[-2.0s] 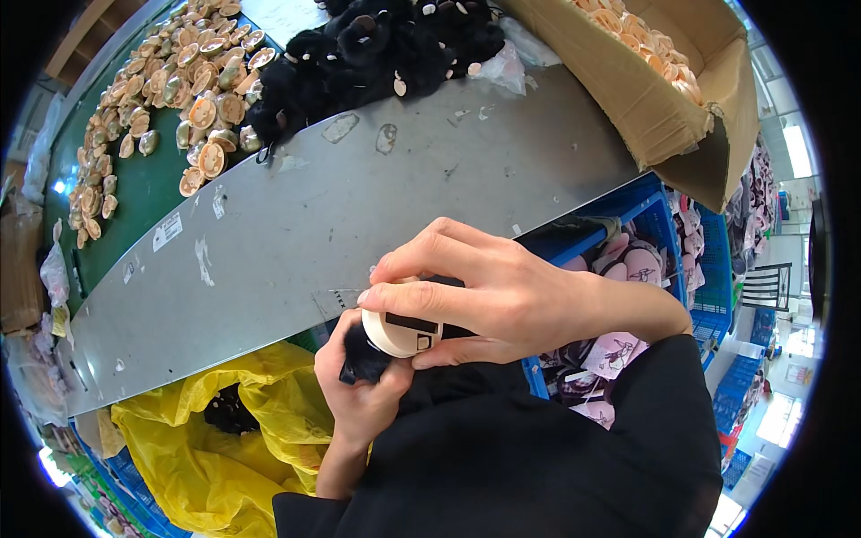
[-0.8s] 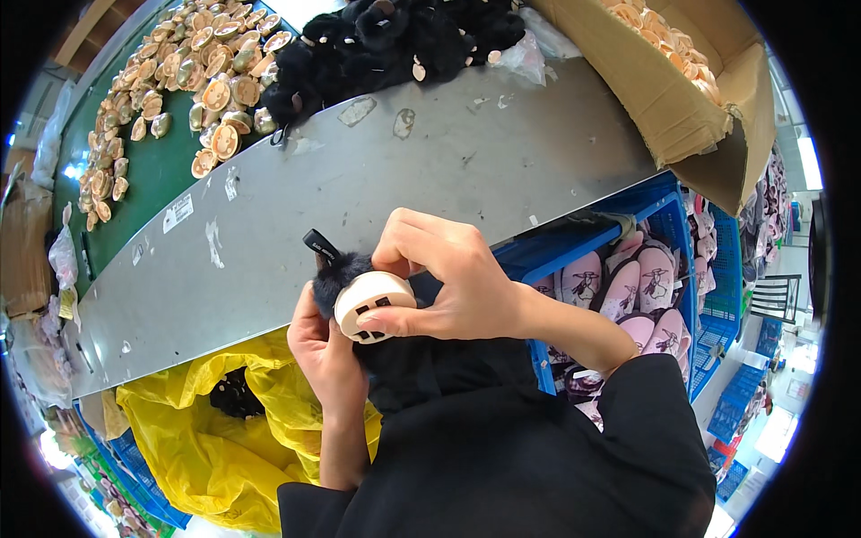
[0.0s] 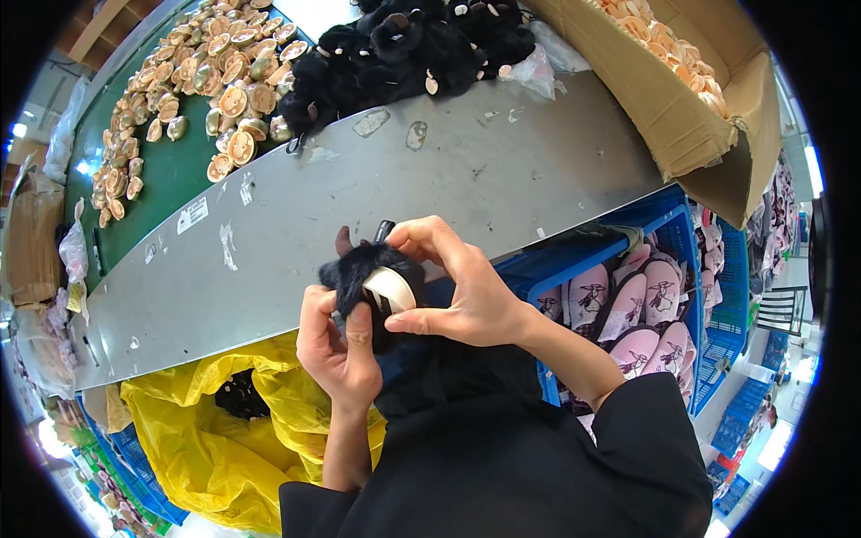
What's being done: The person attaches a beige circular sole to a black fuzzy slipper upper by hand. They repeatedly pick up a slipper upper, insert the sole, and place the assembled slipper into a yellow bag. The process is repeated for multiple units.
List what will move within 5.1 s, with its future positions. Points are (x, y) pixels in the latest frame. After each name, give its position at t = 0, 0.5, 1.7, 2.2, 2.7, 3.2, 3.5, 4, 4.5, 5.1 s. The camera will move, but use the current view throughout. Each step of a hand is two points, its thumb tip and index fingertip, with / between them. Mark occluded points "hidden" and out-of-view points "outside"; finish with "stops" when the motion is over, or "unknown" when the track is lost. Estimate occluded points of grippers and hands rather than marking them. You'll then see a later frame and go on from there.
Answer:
black fuzzy plush cover: (366, 273) (345, 300) hidden hidden hidden hidden hidden hidden hidden hidden
beige round slotted cap: (389, 293) (374, 316) hidden hidden hidden hidden hidden hidden hidden hidden
gold domed plastic piece: (219, 168) (219, 168) (197, 190) (181, 159) (507, 237) (516, 242) (512, 250) (427, 260) (459, 249) (471, 296)
black fuzzy plush cover: (309, 108) (309, 108) (309, 108) (309, 108) (309, 108) (309, 108) (302, 97) (378, 284) (378, 280) (397, 290)
left hand: (362, 301)/(356, 304) (349, 328)/(340, 332) (213, 184)/(194, 197) (189, 167)/(180, 160) (332, 120)/(304, 117) (295, 111)/(265, 112) (278, 110)/(266, 103) (339, 204)/(345, 193) (389, 307)/(343, 246) (362, 292)/(336, 249)
right hand: (388, 316)/(390, 247) (377, 344)/(374, 299) (462, 233)/(456, 248) (464, 239)/(458, 229) (491, 215)/(476, 195) (507, 226)/(493, 223) (505, 231)/(491, 232) (386, 285)/(388, 250) (422, 244)/(425, 242) (446, 280)/(443, 292)

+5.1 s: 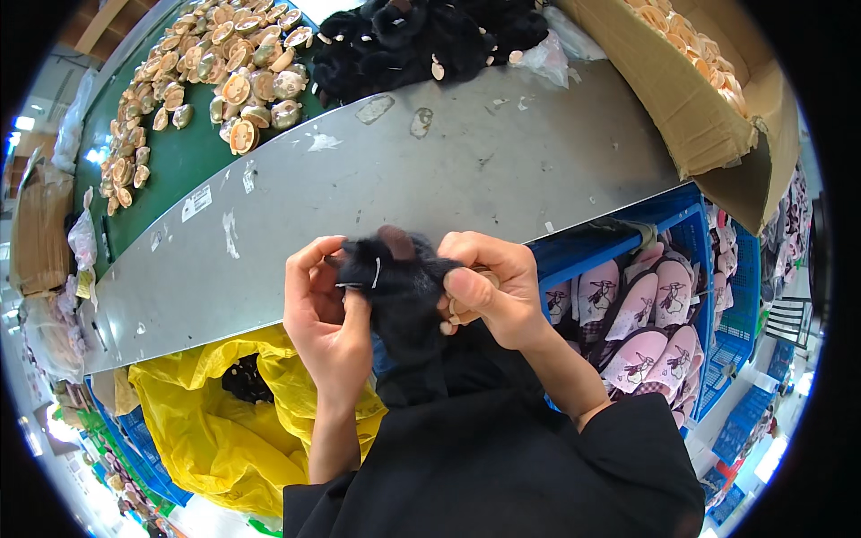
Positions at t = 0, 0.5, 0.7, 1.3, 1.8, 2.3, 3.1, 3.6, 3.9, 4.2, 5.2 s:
gold domed plastic piece: (471, 293) (441, 342) (446, 332) (461, 302) (473, 297) (454, 278) (451, 314) (423, 306) (452, 308) (453, 288) (449, 300)
black fuzzy plush cover: (397, 282) (415, 287) (382, 283) (391, 332) (402, 341) (377, 330) (380, 317) (378, 299) (397, 317) (408, 328) (395, 309)
left hand: (361, 283)/(334, 239) (393, 348)/(411, 272) (403, 317)/(380, 235) (346, 315)/(369, 281) (370, 350)/(367, 281) (409, 331)/(377, 275) (396, 311)/(386, 282) (397, 308)/(400, 298) (407, 316)/(413, 306) (403, 338)/(415, 283) (412, 303)/(403, 292)
right hand: (445, 275)/(442, 287) (403, 344)/(410, 336) (440, 292)/(442, 279) (423, 296)/(437, 310) (426, 292)/(443, 304) (429, 276)/(436, 253) (416, 320)/(428, 285) (400, 327)/(402, 269) (409, 335)/(426, 280) (412, 317)/(423, 271) (419, 323)/(436, 261)

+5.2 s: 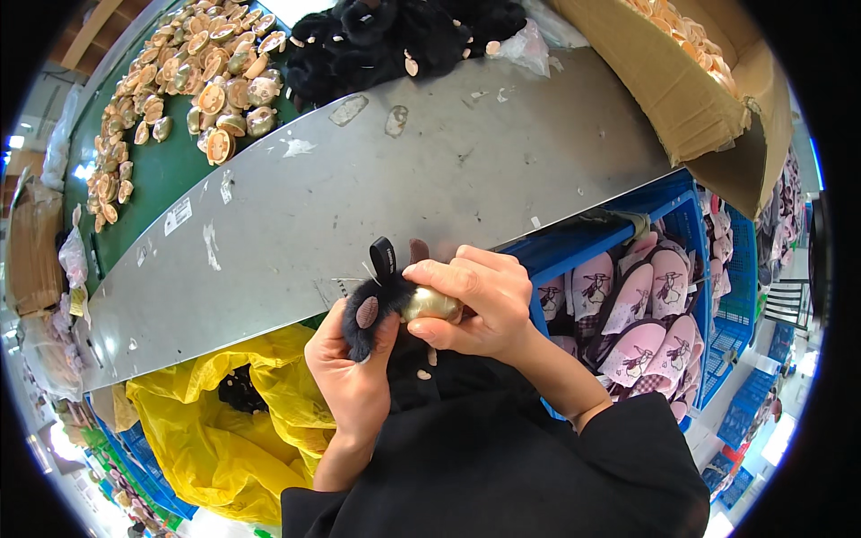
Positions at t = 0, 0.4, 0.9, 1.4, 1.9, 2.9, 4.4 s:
gold domed plastic piece: (430, 305) (427, 300) (449, 324) (475, 366) hidden hidden hidden
black fuzzy plush cover: (377, 316) (384, 315) (411, 318) (433, 348) (438, 401) (352, 392) (415, 345)
left hand: (392, 309)/(383, 298) (411, 321)/(384, 320) (427, 339)/(410, 319) (442, 370)/(435, 341) (434, 389)/(403, 384) (359, 386)/(335, 399) (404, 346)/(408, 302)
right hand: (400, 330)/(414, 265) (403, 301)/(410, 259) (458, 353)/(424, 309) (489, 395)/(435, 344) (451, 420)/(473, 408) (360, 440)/(379, 409) (421, 354)/(390, 341)

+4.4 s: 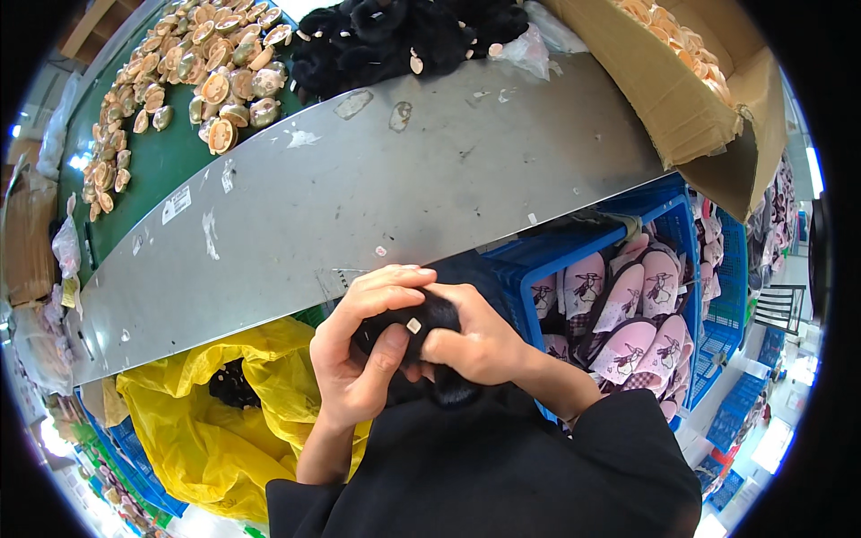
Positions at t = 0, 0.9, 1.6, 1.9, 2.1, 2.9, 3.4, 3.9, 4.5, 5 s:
black fuzzy plush cover: (417, 334) (372, 294) (354, 276) (355, 281) (352, 284) (378, 294) (357, 333) (342, 347) (342, 270) (351, 259)
beige round slotted cap: hidden hidden hidden hidden (611, 12) (463, 128) (362, 322) (354, 316) (345, 310) (359, 279)
left hand: (408, 334)/(412, 290) (372, 303)/(341, 265) (348, 286)/(321, 262) (347, 295)/(323, 270) (344, 296)/(322, 274) (361, 309)/(343, 274) (390, 306)/(357, 285) (382, 320)/(316, 311) (310, 294)/(322, 262) (337, 285)/(332, 298)
right hand: (423, 343)/(391, 331) outside (629, 18)/(638, 15) (627, 7)/outside (614, 16)/outside (483, 138)/(490, 63) (380, 356)/(343, 282) (300, 322)/(345, 323) (337, 318)/(376, 290) (349, 285)/(388, 282)

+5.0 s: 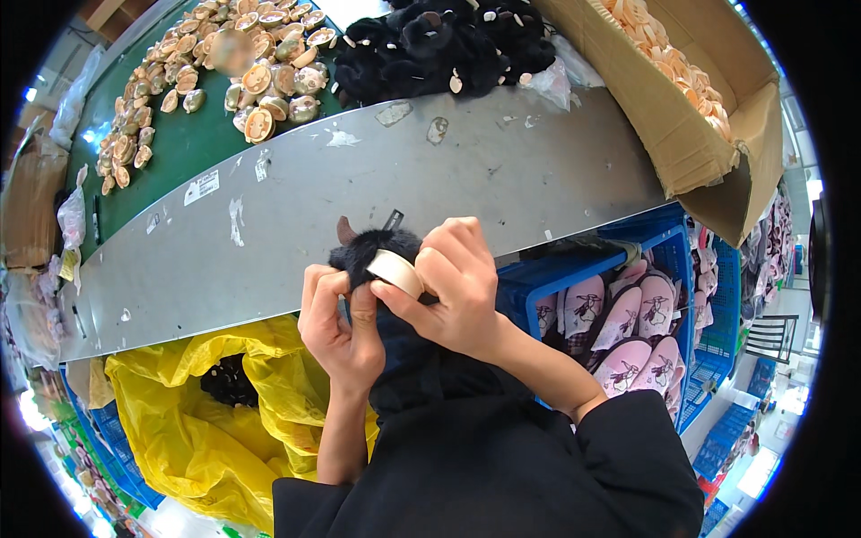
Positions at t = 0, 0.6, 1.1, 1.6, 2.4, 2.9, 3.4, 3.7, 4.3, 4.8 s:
black fuzzy plush cover: (377, 260) (391, 271) (187, 449) hidden hidden hidden hidden hidden hidden hidden
gold domed plastic piece: hidden hidden hidden (269, 126) (521, 182) (509, 206) (482, 187) (442, 231) (455, 235) (458, 249)
black fuzzy plush cover: hidden (367, 70) (367, 70) (367, 70) (367, 70) (362, 56) (415, 188) (371, 251) (403, 250) (377, 251)
left hand: (372, 279)/(364, 291) (386, 302)/(372, 308) (199, 489)/(195, 485) (223, 454)/(221, 455) (349, 102)/(352, 71) (342, 50)/(350, 32) (380, 225)/(366, 205) (387, 270)/(362, 226) (331, 293)/(316, 279) (373, 271)/(360, 246)
right hand: (387, 278)/(424, 278) (414, 214)/(416, 210) (275, 108)/(273, 92) (288, 118)/(259, 119) (507, 180)/(501, 165) (496, 205)/(491, 194) (461, 182)/(439, 163) (404, 235)/(400, 215) (416, 231)/(417, 234) (416, 248)/(425, 247)

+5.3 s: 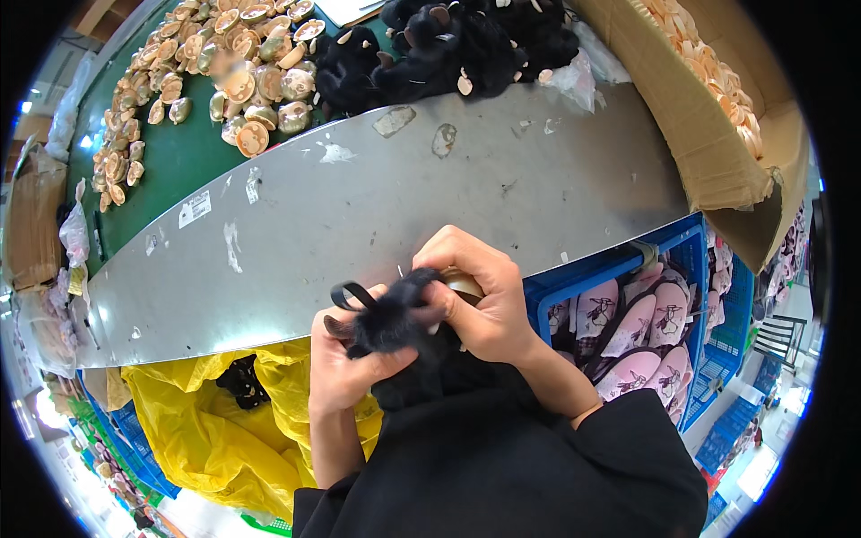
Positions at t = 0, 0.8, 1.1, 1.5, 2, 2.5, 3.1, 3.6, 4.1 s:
gold domed plastic piece: (463, 286) (439, 306) (441, 302) (446, 295) (457, 287) (444, 282) (436, 298) (436, 302) (401, 301)
black fuzzy plush cover: (397, 320) (375, 345) (377, 340) (389, 339) (399, 344) (374, 320) (366, 319) (370, 314) (363, 302)
left hand: (412, 350)/(402, 294) (346, 325)/(356, 282) (395, 354)/(370, 284) (391, 353)/(383, 296) (377, 343)/(372, 297) (391, 314)/(367, 264) (374, 310)/(365, 272) (396, 315)/(380, 274) (385, 318)/(373, 283)
right hand: (424, 287)/(421, 276) (395, 322)/(401, 303) (400, 305)/(410, 298) (408, 296)/(412, 289) (414, 285)/(425, 278) (421, 278)/(431, 249) (405, 302)/(407, 276) (404, 296)/(418, 269) (378, 330)/(380, 262)

